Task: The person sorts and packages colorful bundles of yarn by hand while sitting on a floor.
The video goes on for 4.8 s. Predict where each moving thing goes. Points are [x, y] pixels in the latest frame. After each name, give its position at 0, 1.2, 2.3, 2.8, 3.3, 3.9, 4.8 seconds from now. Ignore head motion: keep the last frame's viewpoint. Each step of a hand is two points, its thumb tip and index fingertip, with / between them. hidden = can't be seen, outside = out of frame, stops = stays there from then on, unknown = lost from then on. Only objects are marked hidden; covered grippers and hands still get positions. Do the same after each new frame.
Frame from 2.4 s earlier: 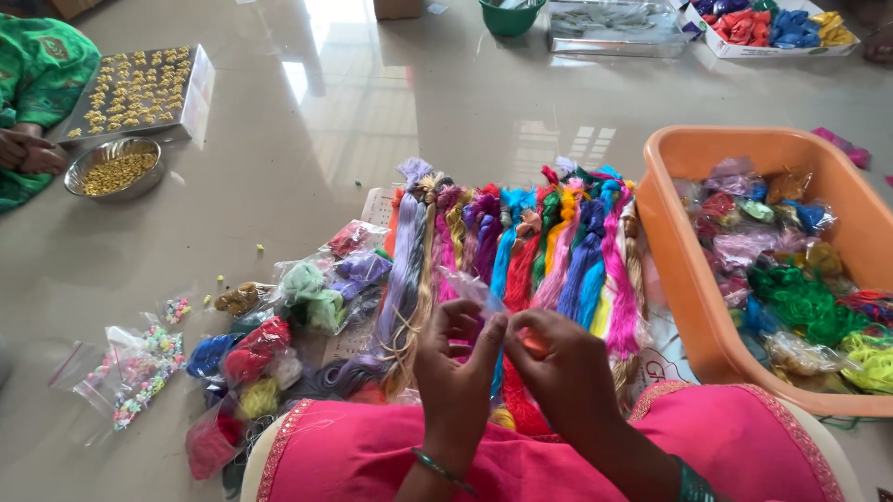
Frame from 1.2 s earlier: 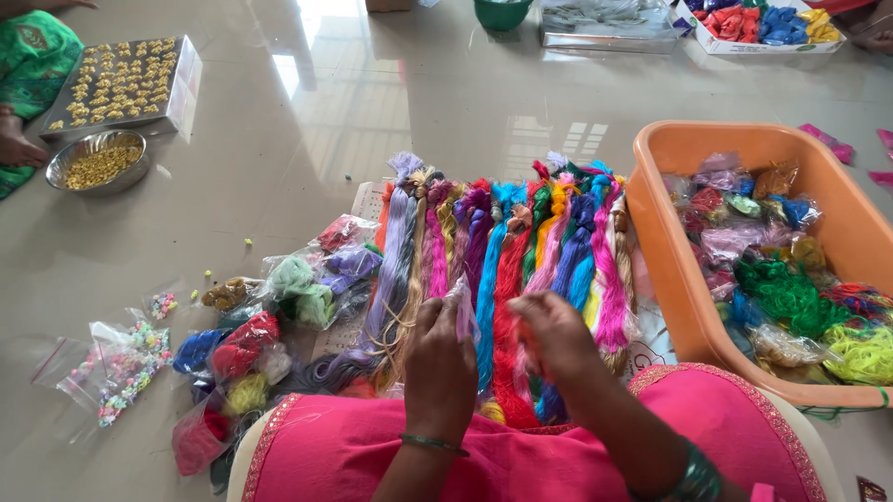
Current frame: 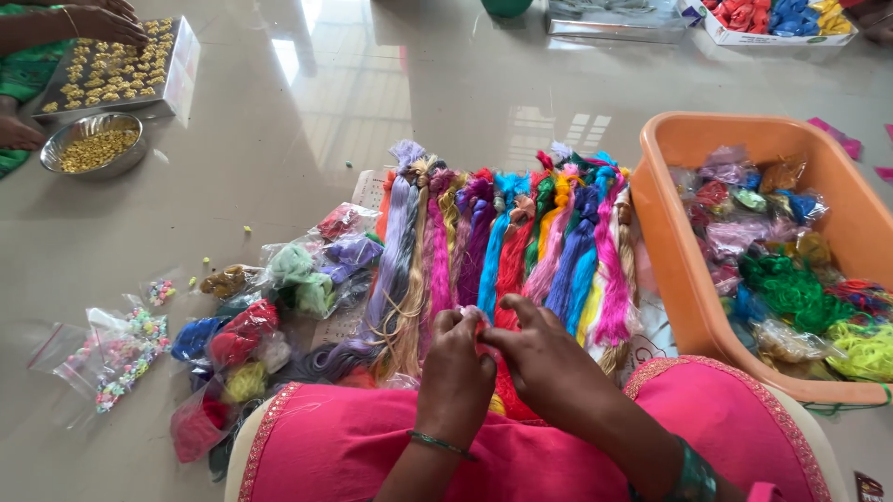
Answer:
dark blue yarn skein: [567, 265] [567, 265] [567, 265] [567, 265] [567, 265] [557, 269] [531, 388]
left hand: [483, 348]/[481, 320] [238, 353]/[202, 330] [518, 353]/[519, 349] [519, 349]/[518, 345] [518, 348]/[519, 345] [514, 341]/[515, 338] [484, 313]/[492, 309]
right hand: [497, 354]/[477, 329] [499, 333]/[496, 321] [570, 226]/[579, 216] [584, 220]/[582, 213] [574, 213]/[570, 209] [591, 193]/[592, 196] [559, 289]/[534, 273]

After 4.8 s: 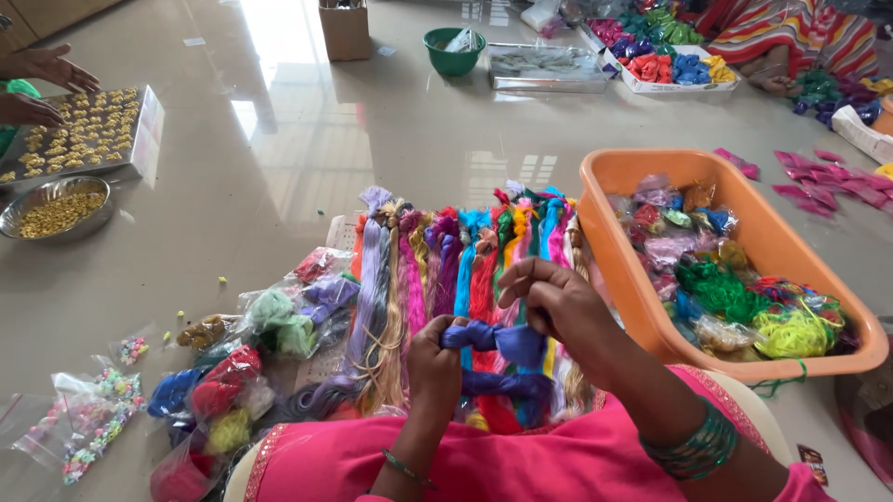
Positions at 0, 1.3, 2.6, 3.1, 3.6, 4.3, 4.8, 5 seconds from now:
dark blue yarn skein: [505, 357] [599, 349] [539, 335] [599, 315] [666, 412] [598, 386] [623, 352] [591, 349]
left hand: [458, 327]/[466, 323] [514, 371]/[436, 288] [544, 354]/[449, 270] [515, 353]/[524, 345] [531, 379]/[539, 371] [499, 342]/[508, 334] [470, 343]/[478, 336] [499, 365]/[485, 322]
right hand: [523, 294]/[500, 283] [566, 185]/[558, 194] [560, 255]/[550, 248] [748, 257]/[736, 259] unknown

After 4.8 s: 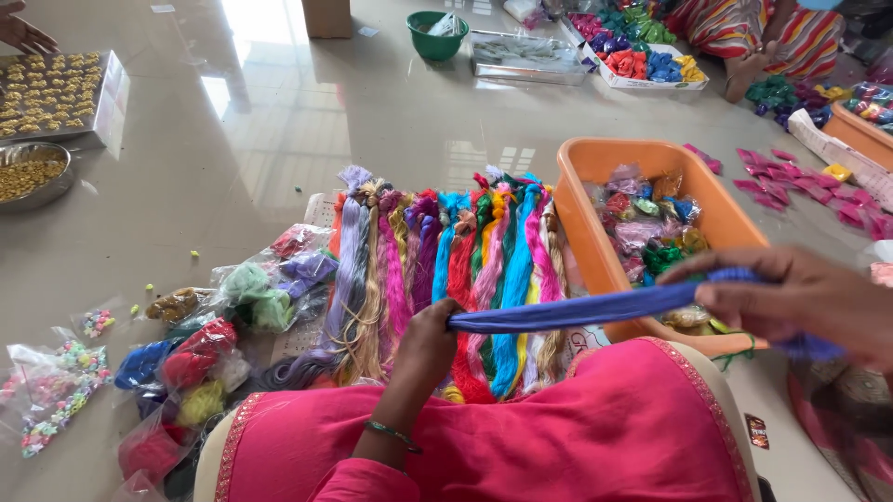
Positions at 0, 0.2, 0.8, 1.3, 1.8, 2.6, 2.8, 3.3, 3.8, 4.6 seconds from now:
dark blue yarn skein: [600, 310] [567, 298] [534, 305] [596, 279] [563, 274] [525, 244] [494, 287] [464, 291] [424, 307] [426, 301]
left hand: [453, 320]/[460, 314] [480, 341]/[467, 301] [529, 338]/[533, 348] [486, 358]/[474, 381] [405, 298]/[408, 327] [484, 309]/[503, 338] [468, 293]/[501, 335] [472, 297]/[484, 306] [441, 294]/[452, 309] [439, 288]/[457, 295]
right hand: [693, 297]/[677, 288] [632, 243]/[612, 241] [567, 296]/[561, 286] [715, 227]/[703, 223] [711, 270]/[697, 258] [568, 146]/[569, 130] [518, 206]/[515, 202] [477, 264]/[472, 260] [461, 287]/[444, 275] [454, 291]/[455, 279]

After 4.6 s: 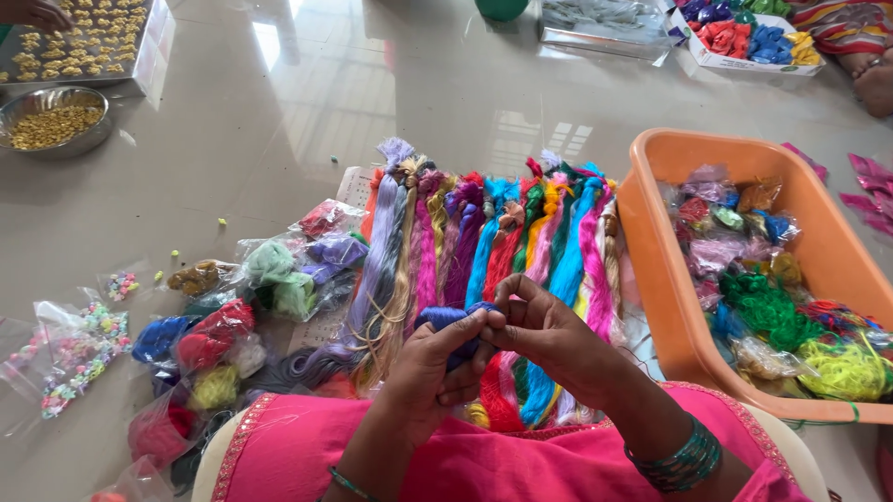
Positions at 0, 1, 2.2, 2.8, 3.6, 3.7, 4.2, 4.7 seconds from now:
dark blue yarn skein: [456, 329] [461, 335] [456, 326] [447, 319] [464, 332] [465, 338] [475, 324] [479, 318]
left hand: [474, 314]/[495, 325] [476, 337]/[478, 359] [472, 339]/[460, 353] [438, 310]/[427, 323] [447, 312]/[461, 338] [450, 311]/[460, 338] [466, 328]/[464, 324] [476, 333]/[472, 323]
right hand: [492, 324]/[495, 306] [500, 313]/[508, 297] [481, 334]/[485, 336] [466, 331]/[483, 331] [457, 359]/[458, 324] [461, 365]/[460, 334] [487, 326]/[478, 314] [512, 302]/[506, 300]

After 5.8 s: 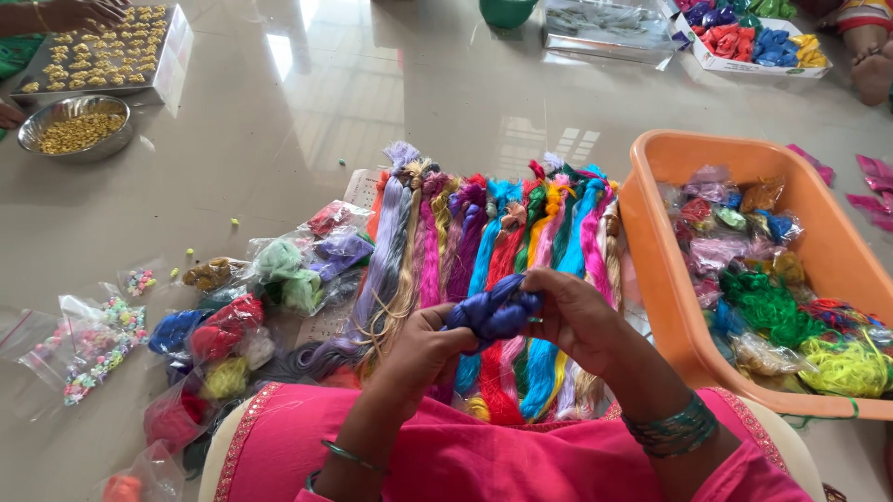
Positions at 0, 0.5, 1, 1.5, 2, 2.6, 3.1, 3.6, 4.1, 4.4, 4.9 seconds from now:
dark blue yarn skein: [495, 311] [510, 296] [507, 281] [525, 271] [562, 257] [571, 251] [489, 307] [465, 321] [462, 306] stops
left hand: [474, 337]/[475, 326] [474, 340]/[469, 316] [445, 314]/[439, 304] [472, 319]/[475, 315] [441, 303]/[455, 307] [449, 305]/[458, 330] [450, 297]/[499, 352] [454, 303]/[477, 326] [466, 315]/[458, 326] [467, 324]/[471, 333] [459, 331]/[434, 312]
right hand: [529, 275]/[515, 288] [530, 281]/[522, 291] [550, 296]/[549, 293] [608, 223]/[595, 235] [684, 198]/[666, 226] [687, 195]/[672, 211] [510, 271]/[501, 284] [524, 264]/[507, 274] [487, 309]/[483, 280] [490, 302]/[488, 277] [481, 319]/[469, 287]

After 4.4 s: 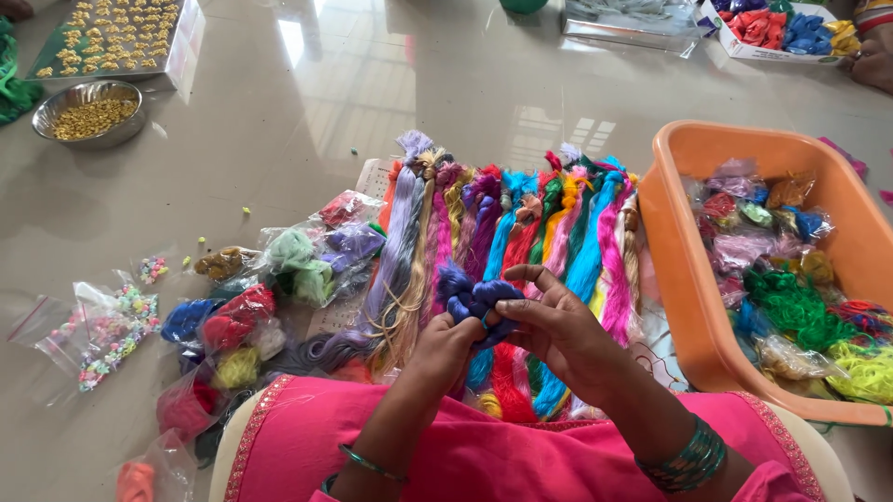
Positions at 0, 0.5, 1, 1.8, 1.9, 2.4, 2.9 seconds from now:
dark blue yarn skein: [477, 301] [477, 304] [499, 317] [495, 309] [480, 302] [479, 311] [492, 305]
left hand: [482, 323]/[485, 332] [475, 330]/[448, 309] [481, 320]/[479, 315] [475, 302]/[486, 314] [464, 299]/[477, 310] [449, 288]/[476, 306] [459, 286]/[463, 292]
right hand: [509, 302]/[506, 275] [498, 319]/[486, 285] [506, 310]/[486, 313] [510, 311]/[494, 293] [510, 310]/[496, 278] [499, 328]/[495, 306] [520, 290]/[500, 292]

